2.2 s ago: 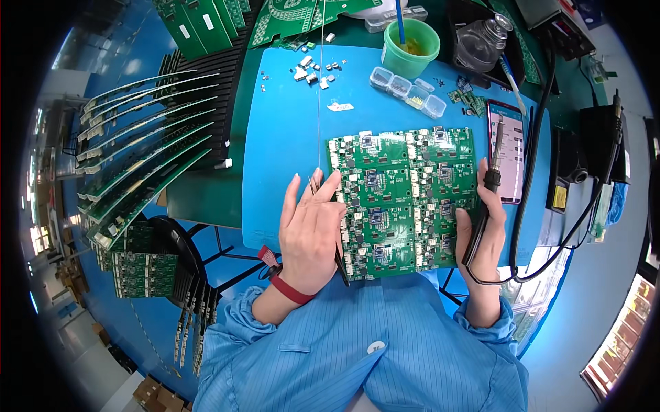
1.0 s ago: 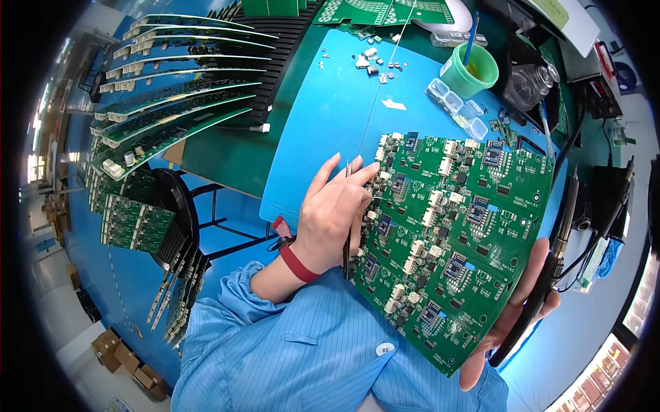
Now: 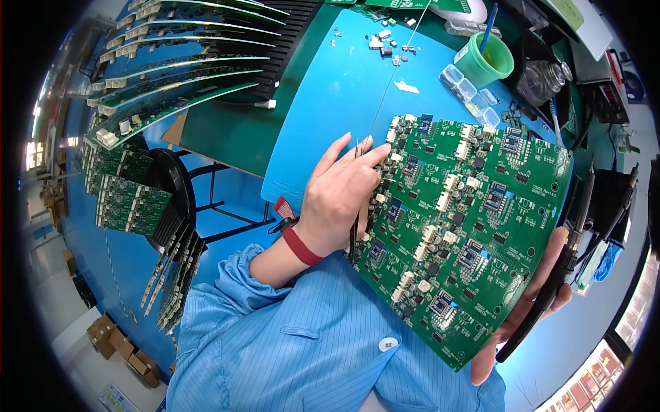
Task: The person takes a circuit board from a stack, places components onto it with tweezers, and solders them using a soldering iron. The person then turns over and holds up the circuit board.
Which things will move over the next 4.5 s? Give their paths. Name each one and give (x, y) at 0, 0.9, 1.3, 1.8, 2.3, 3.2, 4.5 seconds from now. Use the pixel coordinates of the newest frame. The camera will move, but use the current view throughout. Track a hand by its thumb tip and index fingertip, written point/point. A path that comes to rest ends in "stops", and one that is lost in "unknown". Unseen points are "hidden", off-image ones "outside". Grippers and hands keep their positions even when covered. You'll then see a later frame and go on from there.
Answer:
green circuit board panel: (454, 225) (438, 236) (433, 243) (431, 243) (429, 243) (426, 239) (469, 247)
black tweezers: (354, 229) (361, 216) (361, 210) (360, 211) (359, 193) (351, 183) (378, 214)
black-handled soldering iron: (565, 260) (572, 269) (574, 294) (580, 292) (595, 284) (609, 255) (583, 261)
left hand: (366, 179)/(370, 181) (375, 176)/(379, 169) (385, 184)/(389, 177) (387, 181)/(391, 174) (386, 170)/(400, 159) (383, 166)/(381, 169) (408, 188)/(412, 186)
right hand: (471, 392)/(576, 287) (468, 389)/(593, 283) (461, 379)/(586, 323) (472, 374)/(576, 331) (451, 382)/(598, 308) (491, 371)/(580, 291) (532, 336)/(587, 285)

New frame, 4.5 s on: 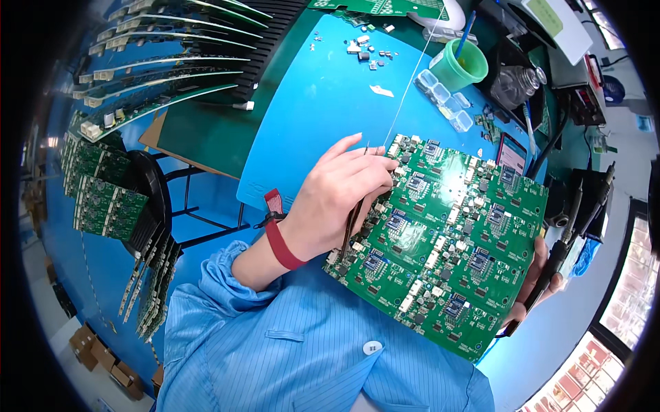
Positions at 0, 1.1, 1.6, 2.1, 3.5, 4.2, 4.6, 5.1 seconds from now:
green circuit board panel: (443, 243) (409, 225) (421, 228) (422, 228) (366, 248) (409, 202) (414, 198) (413, 195)
black tweezers: (353, 214) (323, 301) (353, 324) (345, 322) hidden (245, 169) (241, 171) (240, 167)
black-handled soldering iron: (559, 252) (516, 237) (502, 235) (499, 233) (492, 188) (512, 223) (513, 216) (512, 214)
left hand: (382, 188)/(386, 186) (332, 243)/(377, 255) (382, 276)/(405, 279) (380, 280)/(392, 274) (323, 184)/(304, 144) (316, 133)/(349, 119) (302, 120)/(352, 136) (290, 116)/(356, 128)
right hand: (514, 326)/(566, 275) (457, 329)/(519, 256) (451, 268)/(496, 252) (446, 264)/(495, 247) (451, 218)/(475, 198) (476, 240)/(488, 229) (477, 234)/(492, 224) (477, 231)/(489, 223)

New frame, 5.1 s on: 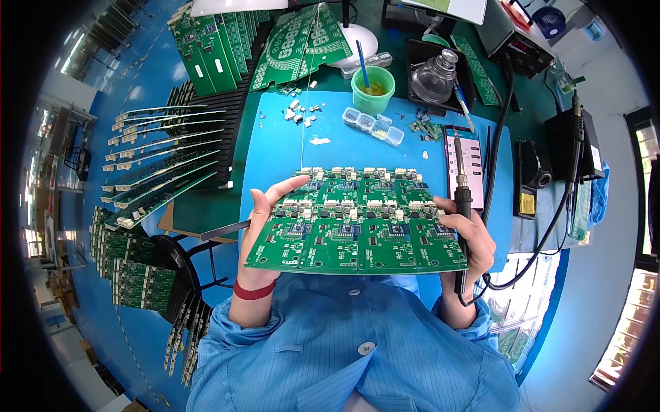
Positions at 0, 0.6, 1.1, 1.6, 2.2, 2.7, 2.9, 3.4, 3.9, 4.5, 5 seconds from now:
green circuit board panel: (359, 214) (356, 217) (358, 220) (364, 223) (364, 230) (398, 232) (408, 230) (416, 246) (360, 221) (367, 220) (367, 220)
black tweezers: (229, 229) (225, 229) (233, 235) (239, 240) (242, 258) (263, 300) (230, 290) (321, 216) (323, 244) (290, 216) (312, 203)
black-handled soldering iron: (463, 197) (460, 200) (464, 201) (469, 201) (481, 221) (512, 222) (524, 218) (518, 204) (458, 173) (525, 211) (552, 191)
thin solder wire: (305, 101) (305, 101) (305, 101) (305, 101) (305, 101) (305, 101) (305, 101) (318, 110) (306, 122) (327, 118) (326, 112)
left hand: (251, 186)/(306, 178) (248, 187)/(301, 177) (255, 190)/(310, 187) (266, 193)/(314, 194) (288, 230)/(309, 201) (282, 298)/(313, 252) (241, 246)/(253, 240) (319, 199)/(321, 190) (328, 231)/(341, 210) (309, 191)/(321, 169) (330, 184)/(331, 175)
right hand: (435, 225)/(442, 214) (433, 231)/(441, 220) (437, 229)/(446, 219) (441, 229)/(451, 218) (451, 247)/(465, 229) (477, 241)/(513, 223) (490, 233)/(525, 217) (484, 228)/(522, 205) (434, 195)/(446, 183) (520, 227)/(531, 217) (557, 195)/(562, 189)

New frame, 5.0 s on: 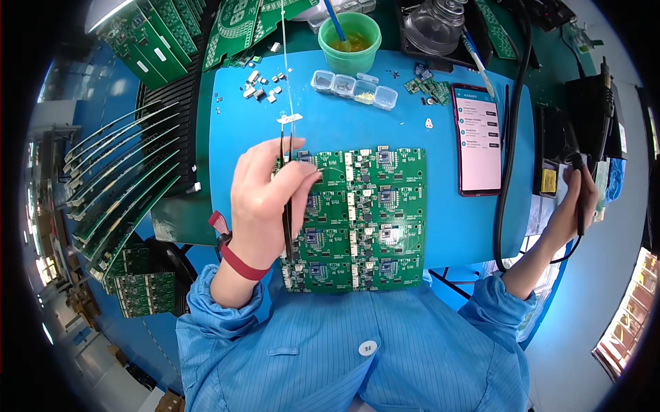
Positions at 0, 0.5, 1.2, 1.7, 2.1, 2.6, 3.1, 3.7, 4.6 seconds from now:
green circuit board panel: (351, 219) (351, 219) (351, 219) (351, 219) (350, 218) (349, 220) (354, 226) (385, 259) (403, 266)
black tweezers: (287, 201) (330, 226) (356, 215) (318, 222) (259, 224) (266, 252) (292, 275) (274, 294) (293, 319)
black-handled soldering iron: (577, 170) (477, 242) (432, 248) (431, 247) (438, 246) (478, 231) (419, 258) (490, 254) (523, 236)
thin solder wire: (288, 82) (244, 98) (271, 95) (258, 90) (262, 81) stops
left hand: (307, 173)/(306, 163) (357, 214)/(359, 202) (369, 198)/(372, 190) (342, 197)/(342, 184) (266, 188)/(274, 164) (299, 262)/(286, 228) (306, 298)/(307, 265) (328, 291)/(313, 261) (353, 327)/(341, 302)
right hand: (583, 176)/(588, 169) (490, 260)/(494, 245) (433, 258)/(441, 251) (430, 260)/(440, 252) (436, 260)/(445, 253) (472, 266)/(479, 238) (389, 295)/(399, 279) (458, 282)/(468, 279) (488, 268)/(501, 257)

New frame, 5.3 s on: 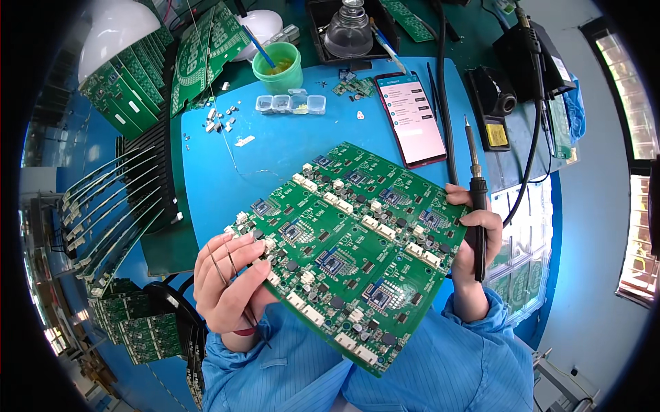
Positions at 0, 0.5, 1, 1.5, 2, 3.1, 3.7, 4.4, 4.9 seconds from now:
green circuit board panel: (351, 242) (357, 241) (367, 235) (368, 236) (374, 241) (361, 234) (267, 243) (303, 225) (295, 215)
black tweezers: (237, 294) (242, 296) (250, 295) (257, 301) hidden (242, 292) (267, 319) (228, 272) (232, 256)
black-handled soldering iron: (477, 188) (479, 184) (479, 180) (479, 180) (480, 180) (487, 180) (397, 229) (463, 180) (439, 166)
left hand: (283, 295)/(256, 260) (293, 300)/(264, 259) (310, 296)/(278, 258) (319, 297)/(291, 269) unknown
right hand: (445, 248)/(463, 217) (456, 242)/(464, 211) (458, 222)/(466, 206) (462, 228)/(467, 207) (464, 225)/(469, 206) (459, 220)/(477, 210) (348, 274)/(350, 284) (399, 224)/(420, 223) (381, 219)/(404, 213)

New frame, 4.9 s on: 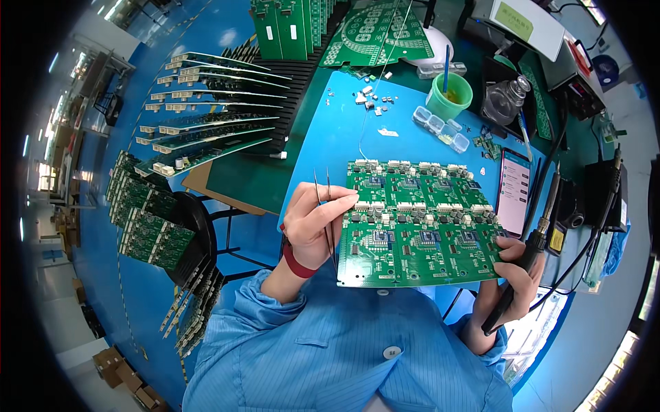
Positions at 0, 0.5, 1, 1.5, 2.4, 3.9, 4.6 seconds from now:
green circuit board panel: (418, 220) (420, 220) (416, 254) (436, 209) (436, 219) (439, 226) (436, 229)
black tweezers: (329, 221) (323, 211) (297, 239) (326, 212) (328, 216) (323, 212) (321, 210)
black-handled soldering iron: (535, 242) (533, 241) (569, 254) (543, 220) (536, 211) (537, 222) (537, 219)
left hand: (353, 210)/(354, 194) (351, 210)/(351, 196) (337, 227)/(334, 217) (364, 193)/(362, 196) (368, 204)/(370, 204) (360, 199)/(362, 205) (352, 198)/(360, 203)
right hand: (478, 258)/(499, 262) (475, 259)/(497, 263) (506, 275)/(543, 273) (506, 234)/(535, 225) (515, 229)/(530, 221) (511, 240)/(527, 236) (509, 239)/(524, 235)

